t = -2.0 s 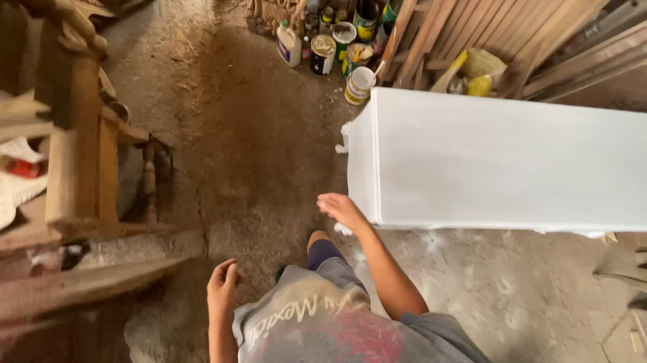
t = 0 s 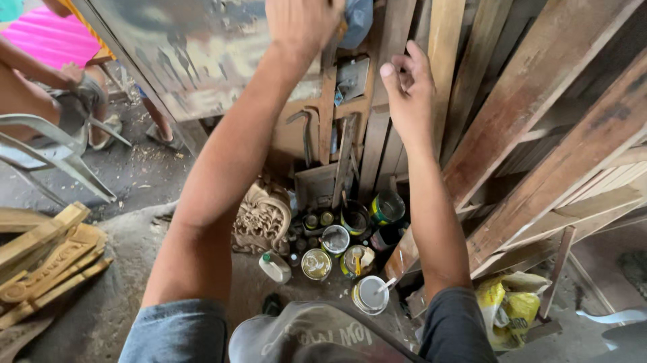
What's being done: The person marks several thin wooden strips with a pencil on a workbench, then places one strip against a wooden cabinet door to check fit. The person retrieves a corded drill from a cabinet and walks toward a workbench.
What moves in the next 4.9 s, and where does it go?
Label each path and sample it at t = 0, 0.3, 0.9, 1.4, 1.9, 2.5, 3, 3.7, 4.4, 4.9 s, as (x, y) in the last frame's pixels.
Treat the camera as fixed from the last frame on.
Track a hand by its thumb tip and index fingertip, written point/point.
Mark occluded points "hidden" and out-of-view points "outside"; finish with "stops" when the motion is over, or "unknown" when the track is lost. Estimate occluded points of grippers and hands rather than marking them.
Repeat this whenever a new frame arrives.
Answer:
brown cabinet door with paint-stained front: (207, 48) (162, 69) (18, 134) (18, 106) stops
green corded drill: hidden hidden (174, 29) (174, 29) (174, 29) (174, 29) (174, 26) (196, 11) (199, 25) (192, 47)
right hand: (383, 69)/(409, 44) (400, 122)/(415, 99) (339, 151)/(344, 124) (221, 91)/(219, 82) (189, 40)/(193, 42) (227, 91)/(229, 74) (192, 17)/(208, 19) (262, 11)/(256, 6) (265, 46)/(263, 33) (276, 97)/(267, 79)

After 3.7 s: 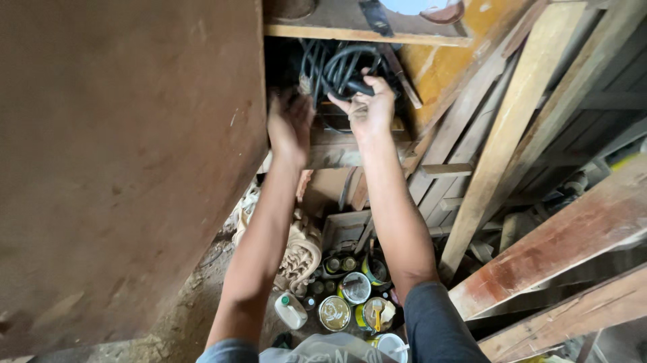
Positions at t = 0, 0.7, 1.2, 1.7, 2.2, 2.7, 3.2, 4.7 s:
brown cabinet door with paint-stained front: (121, 161) (121, 161) (121, 161) (121, 161) (121, 161) (121, 161) (121, 161) (301, 105)
green corded drill: (318, 73) (318, 85) (315, 109) (304, 154) (355, 220) (418, 288) (457, 312) outside
left hand: (274, 93)/(294, 82) (299, 58)/(319, 63) (296, 137)/(312, 133) (311, 199)/(311, 186) (367, 283)/(369, 280) (367, 348)/(388, 330) (398, 344)/(425, 329) (457, 103)/(432, 86)
right hand: (369, 76)/(364, 70) (373, 112)/(375, 100) (383, 166)/(376, 147) (413, 187)/(407, 175) (378, 230)/(337, 220) (438, 294)/(391, 267) (468, 320)/(429, 281) outside

